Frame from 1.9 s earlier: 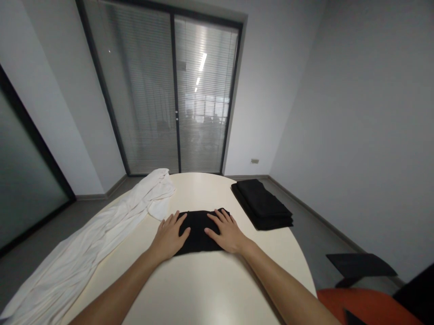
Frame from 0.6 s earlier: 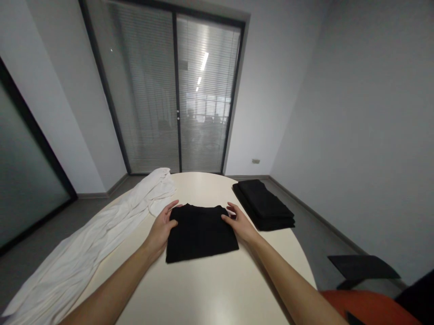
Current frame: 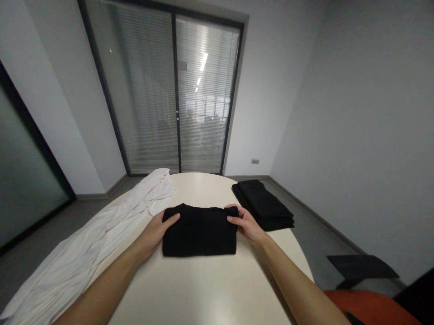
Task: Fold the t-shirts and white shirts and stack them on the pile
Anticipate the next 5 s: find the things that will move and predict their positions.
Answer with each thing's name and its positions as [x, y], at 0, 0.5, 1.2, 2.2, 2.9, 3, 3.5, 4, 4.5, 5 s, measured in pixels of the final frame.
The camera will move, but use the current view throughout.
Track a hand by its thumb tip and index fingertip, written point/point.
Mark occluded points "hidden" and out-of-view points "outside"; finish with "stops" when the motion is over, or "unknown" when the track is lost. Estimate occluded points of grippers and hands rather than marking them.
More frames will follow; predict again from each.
folded black t-shirt: [200, 231] [200, 226] [191, 252] [266, 199] [266, 200] [266, 197] [264, 201] [262, 198] [262, 207] [264, 202]
left hand: [181, 214]/[182, 207] [185, 217]/[183, 210] [186, 217]/[185, 213] [191, 232]/[189, 219] [190, 233]/[189, 219] [190, 233]/[189, 219] [189, 234]/[188, 220] [189, 235]/[188, 221] [188, 234]/[187, 219] [170, 221]/[166, 215]
right hand: [228, 218]/[226, 209] [230, 221]/[228, 201] [209, 226]/[208, 222] [264, 179]/[266, 183] [260, 190]/[261, 187] [252, 203]/[255, 190] [264, 202]/[263, 195] [255, 200]/[255, 200] [245, 194]/[252, 189] [219, 211]/[218, 207]

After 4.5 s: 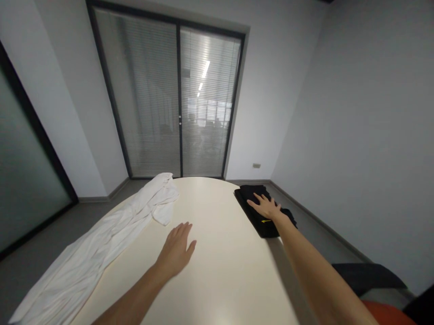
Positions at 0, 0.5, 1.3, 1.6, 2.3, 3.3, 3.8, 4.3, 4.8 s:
white t-shirt: [143, 209] [145, 210] [167, 224] [179, 218] [178, 229] [172, 226] [218, 235] [222, 247] [223, 238]
long white shirt: [81, 262] [81, 262] [92, 270] [96, 272] [92, 276] [96, 271] [100, 262] [102, 258] [102, 255]
left hand: [193, 240]/[192, 225] [175, 227]/[170, 221] [183, 232]/[187, 223] [169, 226]/[169, 214] [161, 222]/[159, 214] [196, 248]/[208, 237] [170, 228]/[162, 214] [152, 221]/[152, 215] [158, 223]/[147, 211]
right hand: [248, 201]/[255, 195] [223, 217]/[222, 213] [207, 237]/[202, 235] [219, 226]/[219, 226] [213, 230]/[211, 220] [202, 247]/[198, 228] [255, 203]/[259, 192] [220, 219]/[222, 218] [192, 210]/[194, 210]

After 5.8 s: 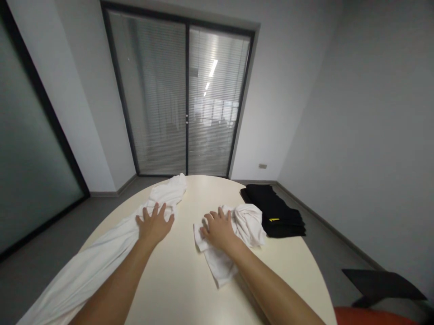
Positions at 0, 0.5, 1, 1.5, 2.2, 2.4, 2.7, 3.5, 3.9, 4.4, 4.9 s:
white t-shirt: [231, 237] [239, 244] [238, 240] [226, 237] [230, 236] [230, 237] [229, 238] [233, 241] [234, 239] [232, 242] [232, 244]
left hand: [172, 216]/[164, 205] [152, 215]/[147, 210] [186, 211]/[181, 201] [193, 211]/[192, 211] [204, 217]/[201, 204] [214, 224]/[210, 210] [202, 215]/[200, 217] [218, 240]/[219, 229] [213, 237]/[215, 223] [193, 206]/[198, 211] [215, 241]/[213, 217]
right hand: [202, 228]/[205, 218] [212, 247]/[215, 227] [219, 235]/[217, 215] [240, 213]/[235, 204] [224, 222]/[221, 216] [220, 224]/[218, 215] [212, 237]/[218, 243] [223, 228]/[221, 224] [233, 216]/[229, 202] [236, 204]/[236, 214] [231, 215]/[225, 199]

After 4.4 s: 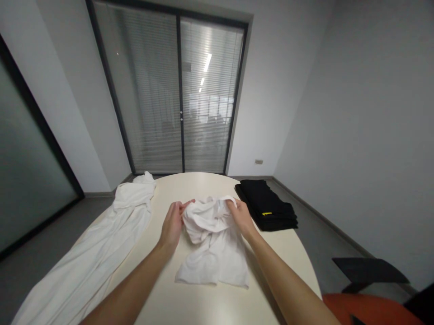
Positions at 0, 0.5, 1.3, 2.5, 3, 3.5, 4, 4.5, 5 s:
white t-shirt: [213, 237] [216, 239] [209, 217] [220, 251] [218, 246] [217, 246] [215, 241] [220, 248] [219, 246]
left hand: [181, 203]/[188, 207] [206, 236]/[204, 213] [161, 207]/[161, 195] [205, 236]/[210, 216] [187, 204]/[186, 203] [195, 209]/[196, 206] [167, 201]/[167, 197] [198, 222]/[194, 212] [190, 211]/[175, 195]
right hand: [226, 199]/[226, 209] [221, 210]/[216, 194] [235, 218]/[220, 202] [228, 199]/[224, 201] [237, 193]/[231, 199] [218, 225]/[223, 203] [232, 201]/[233, 189] [231, 206]/[229, 191] [231, 204]/[233, 209]

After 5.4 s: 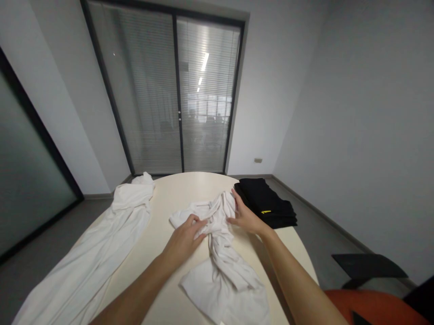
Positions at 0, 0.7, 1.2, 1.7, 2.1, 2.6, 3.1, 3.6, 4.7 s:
white t-shirt: [220, 247] [214, 238] [208, 232] [198, 225] [201, 220] [204, 215] [206, 211] [203, 216] [206, 242]
left hand: [203, 232]/[207, 223] [171, 206]/[172, 201] [192, 224]/[200, 220] [181, 210]/[180, 203] [181, 218]/[185, 217] [198, 229]/[201, 220] [187, 212]/[190, 210] [185, 216]/[186, 215] [209, 254]/[210, 266]
right hand: [227, 220]/[232, 190] [237, 207]/[235, 198] [234, 212]/[228, 209] [223, 222]/[220, 216] [232, 203]/[226, 201] [230, 206]/[231, 190] [240, 197]/[240, 189] [221, 218]/[224, 215] [226, 231]/[220, 231]

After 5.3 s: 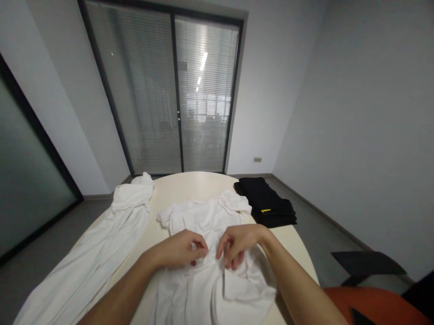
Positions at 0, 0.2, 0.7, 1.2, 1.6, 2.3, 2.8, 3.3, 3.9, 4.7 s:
white t-shirt: [210, 255] [211, 254] [209, 262] [211, 261] [210, 262] [209, 257] [204, 240] [198, 229] [198, 228] [197, 242]
left hand: [207, 249]/[207, 253] [198, 230]/[200, 222] [183, 219]/[180, 212] [178, 213]/[178, 213] [180, 214]/[181, 210] [180, 205]/[181, 205] [181, 202]/[177, 194] [181, 199]/[182, 192] [180, 197]/[181, 191] [185, 218]/[182, 207]
right hand: [223, 261]/[217, 257] [219, 244]/[211, 220] [220, 229]/[218, 225] [231, 214]/[232, 203] [230, 216]/[227, 209] [222, 214]/[224, 205] [213, 201]/[219, 192] unknown

